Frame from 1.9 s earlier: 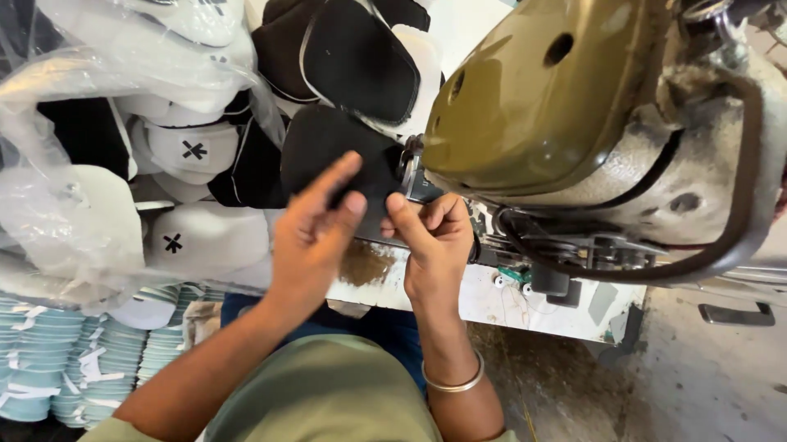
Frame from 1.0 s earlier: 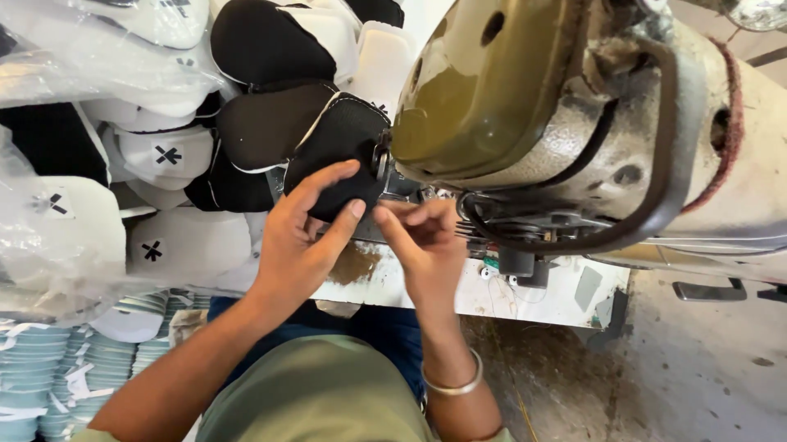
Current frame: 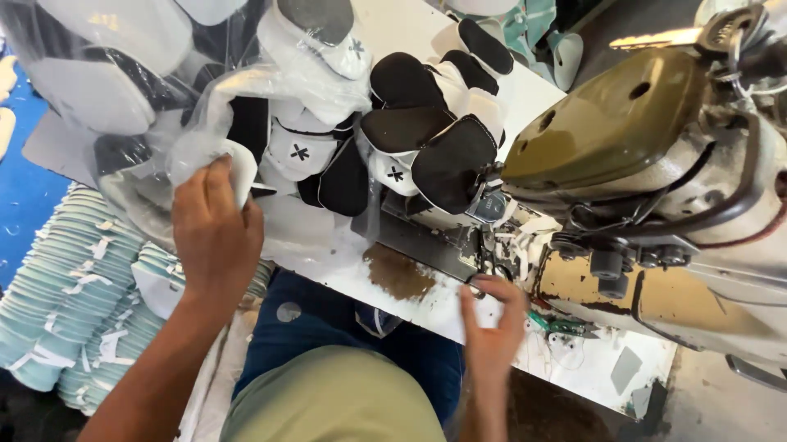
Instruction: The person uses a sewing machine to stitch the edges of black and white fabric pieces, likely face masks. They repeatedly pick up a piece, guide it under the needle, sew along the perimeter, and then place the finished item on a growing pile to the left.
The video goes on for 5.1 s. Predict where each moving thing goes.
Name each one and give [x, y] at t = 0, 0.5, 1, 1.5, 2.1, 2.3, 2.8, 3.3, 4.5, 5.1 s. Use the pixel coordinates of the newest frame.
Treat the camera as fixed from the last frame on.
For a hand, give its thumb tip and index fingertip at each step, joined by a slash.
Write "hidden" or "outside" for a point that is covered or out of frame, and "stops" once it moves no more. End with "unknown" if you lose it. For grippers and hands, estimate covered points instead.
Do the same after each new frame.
black and white fabric piece: [224, 169] [376, 269] [371, 259] [377, 272] [413, 277] [422, 266] [427, 212] [432, 209] [409, 184] [414, 223]
left hand: [245, 196]/[224, 157] [343, 270]/[339, 221] [365, 281]/[373, 263] [382, 297]/[394, 279] [437, 320]/[455, 281] [462, 306]/[469, 254] [461, 250]/[475, 192] [448, 243]/[477, 186] [426, 199]/[419, 162] [455, 260]/[457, 234]
right hand: [464, 289]/[480, 286] [402, 294]/[394, 279] [399, 319]/[422, 293] [403, 319]/[414, 322] [467, 280]/[460, 263] [470, 250]/[467, 240] [475, 229]/[500, 238] [463, 246]/[485, 258] [479, 218]/[496, 243] [483, 226]/[499, 250]

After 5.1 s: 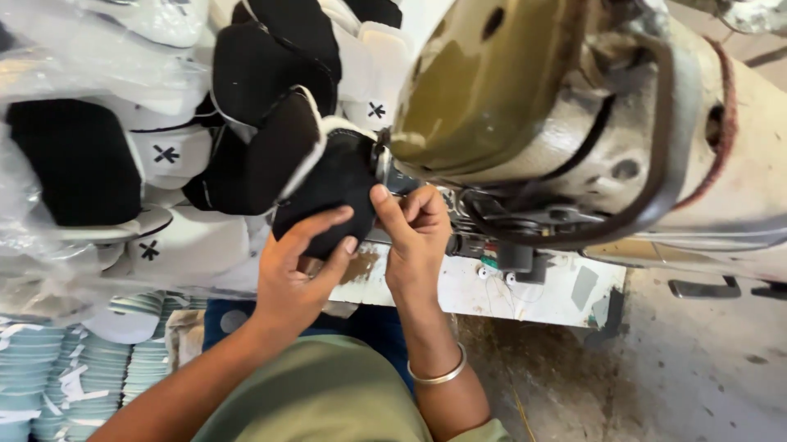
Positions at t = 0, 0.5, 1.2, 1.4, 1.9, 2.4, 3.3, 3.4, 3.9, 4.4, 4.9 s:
black and white fabric piece: [330, 194] [346, 144] [345, 111] stops
black and white fabric piece: [76, 162] [76, 162] [76, 162] [88, 158] [280, 262] [293, 277] [337, 198] [334, 189] [334, 175] [338, 145] [308, 146]
left hand: [352, 245]/[344, 215] [367, 208]/[366, 163] [139, 199]/[99, 177] [74, 229]/[23, 189] [232, 322]/[253, 282] [290, 338]/[302, 291] [357, 244]/[353, 172] [343, 236]/[347, 165] [338, 230]/[353, 159] [336, 200]/[365, 129] [344, 203]/[328, 143]
right hand: [383, 194]/[409, 218] [412, 214]/[439, 207] [649, 303]/[676, 319] [480, 272]/[483, 276] [301, 306]/[304, 266] [323, 326]/[324, 296] [387, 187]/[413, 202] [374, 208]/[399, 208] [368, 215]/[393, 221] [368, 200]/[391, 212] [374, 196]/[400, 211]

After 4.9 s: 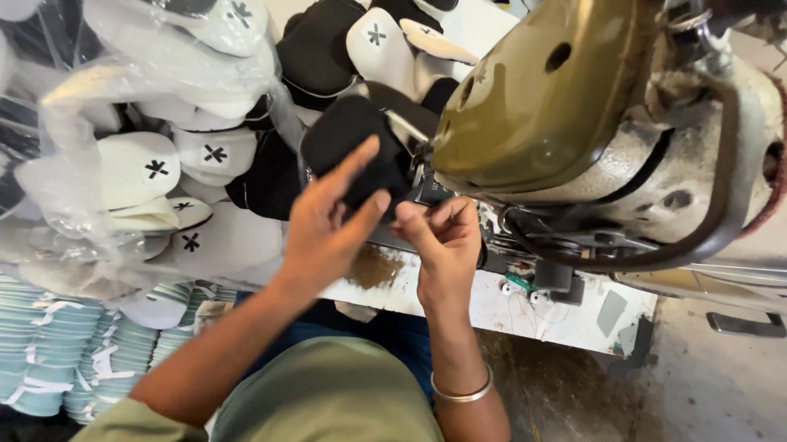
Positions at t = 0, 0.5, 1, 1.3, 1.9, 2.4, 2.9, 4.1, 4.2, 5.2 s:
black and white fabric piece: [354, 153] [349, 164] [365, 191] [376, 164] [395, 137] [383, 120] stops
black and white fabric piece: [264, 178] [264, 178] [264, 178] [264, 178] [264, 178] [252, 179] [297, 273] [331, 288] [342, 278] [366, 193]
left hand: [388, 209]/[376, 151] [341, 191]/[331, 150] [384, 244]/[382, 211] [396, 223]/[392, 187] [386, 197]/[393, 161] [258, 223]/[196, 173] [219, 271]/[213, 218] [338, 336]/[346, 290] [351, 326]/[359, 277] [382, 239]/[390, 171]
right hand: [416, 204]/[440, 219] [417, 192]/[444, 214] [419, 207]/[448, 220] [425, 204]/[450, 219] [665, 305]/[675, 327] [397, 288]/[410, 281] [321, 320]/[327, 294] [374, 290]/[370, 267] [389, 274]/[384, 254] [401, 221]/[428, 231]

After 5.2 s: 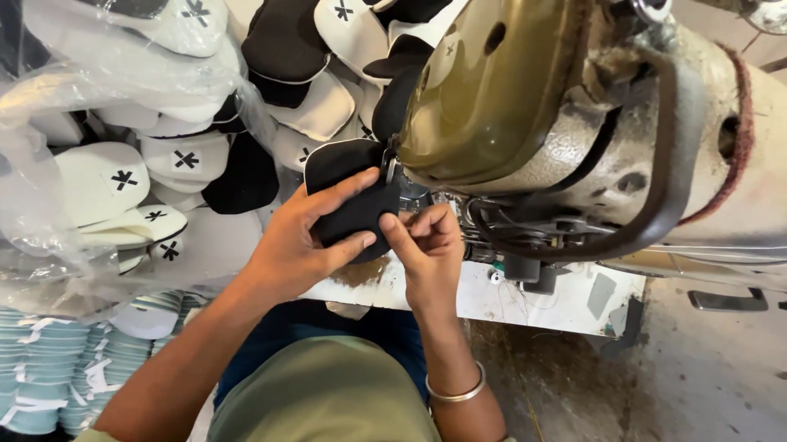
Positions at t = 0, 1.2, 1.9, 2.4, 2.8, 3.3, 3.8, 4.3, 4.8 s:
black and white fabric piece: [352, 196] [322, 161] [341, 194] [354, 160] [370, 131] [372, 120] stops
black and white fabric piece: [242, 178] [242, 178] [242, 178] [242, 178] [242, 178] [242, 178] [242, 178] [225, 175] [237, 302]
chain of black and white fabric pieces: [326, 55] [326, 55] [326, 55] [326, 55] [326, 55] outside outside stops
left hand: [369, 242]/[373, 174] [365, 213]/[337, 151] [350, 243]/[347, 219] [373, 219]/[368, 185] [369, 180]/[374, 145] [352, 97]/[344, 89] [324, 161]/[332, 139] [212, 214]/[129, 190] [153, 309]/[118, 270]
right hand: [388, 223]/[416, 231] [388, 205]/[414, 221] [395, 206]/[420, 223] [415, 218]/[439, 222] [644, 285]/[668, 303] [445, 250]/[465, 250] [393, 277]/[403, 271] [320, 321]/[329, 309] [306, 337]/[327, 283]

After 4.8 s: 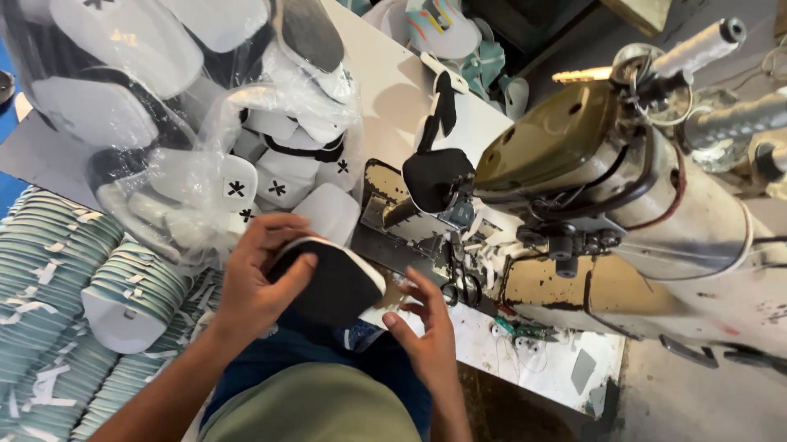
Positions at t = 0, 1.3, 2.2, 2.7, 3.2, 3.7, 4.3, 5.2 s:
black and white fabric piece: [326, 282] [375, 299] [408, 225] [416, 212] [428, 189] [403, 185] [393, 203] [421, 184]
left hand: [308, 256]/[298, 222] [391, 340]/[408, 298] [432, 250]/[450, 206] [436, 243]/[461, 195] [446, 219]/[477, 169] [454, 227]/[445, 173] [415, 211]/[412, 184] [451, 215]/[452, 187]
right hand: [387, 312]/[406, 276] [417, 311]/[415, 291] [449, 241]/[466, 246] [449, 244]/[465, 251] [456, 229]/[473, 245] [463, 225]/[475, 242] [460, 223]/[470, 244] [649, 314]/[676, 335]

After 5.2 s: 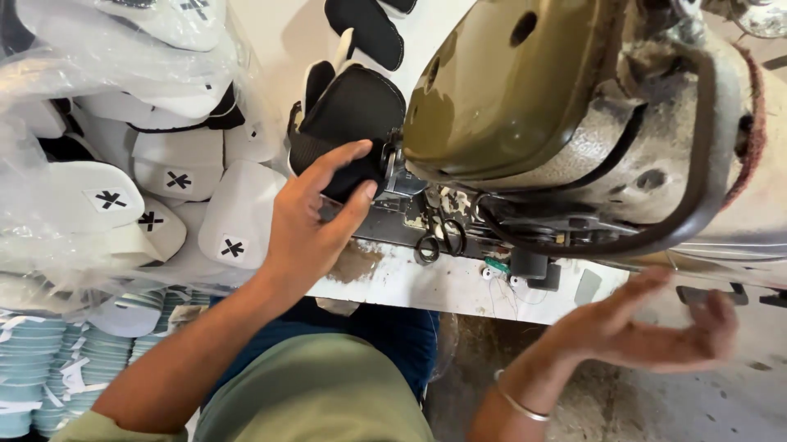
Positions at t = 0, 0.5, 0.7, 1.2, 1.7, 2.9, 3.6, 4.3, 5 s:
black and white fabric piece: [348, 133] [364, 116] stops
black and white fabric piece: [240, 215] [240, 215] [234, 222] [292, 285] [294, 275] [351, 210] [344, 182] [331, 132] [321, 186]
left hand: [370, 190]/[363, 147] [256, 233]/[231, 205] [242, 255]/[193, 208] [258, 324]/[271, 286] [285, 298]/[283, 272] [386, 267]/[370, 196] [344, 243]/[365, 166] [351, 194]/[355, 113] [337, 247]/[332, 218]
right hand: [674, 272]/[713, 296] [675, 306]/[692, 313] [454, 269]/[478, 267] [329, 308]/[337, 273] [337, 314]/[347, 304] [397, 204]/[415, 204] [377, 232]/[401, 234] [389, 195]/[410, 218] [389, 202]/[413, 220]

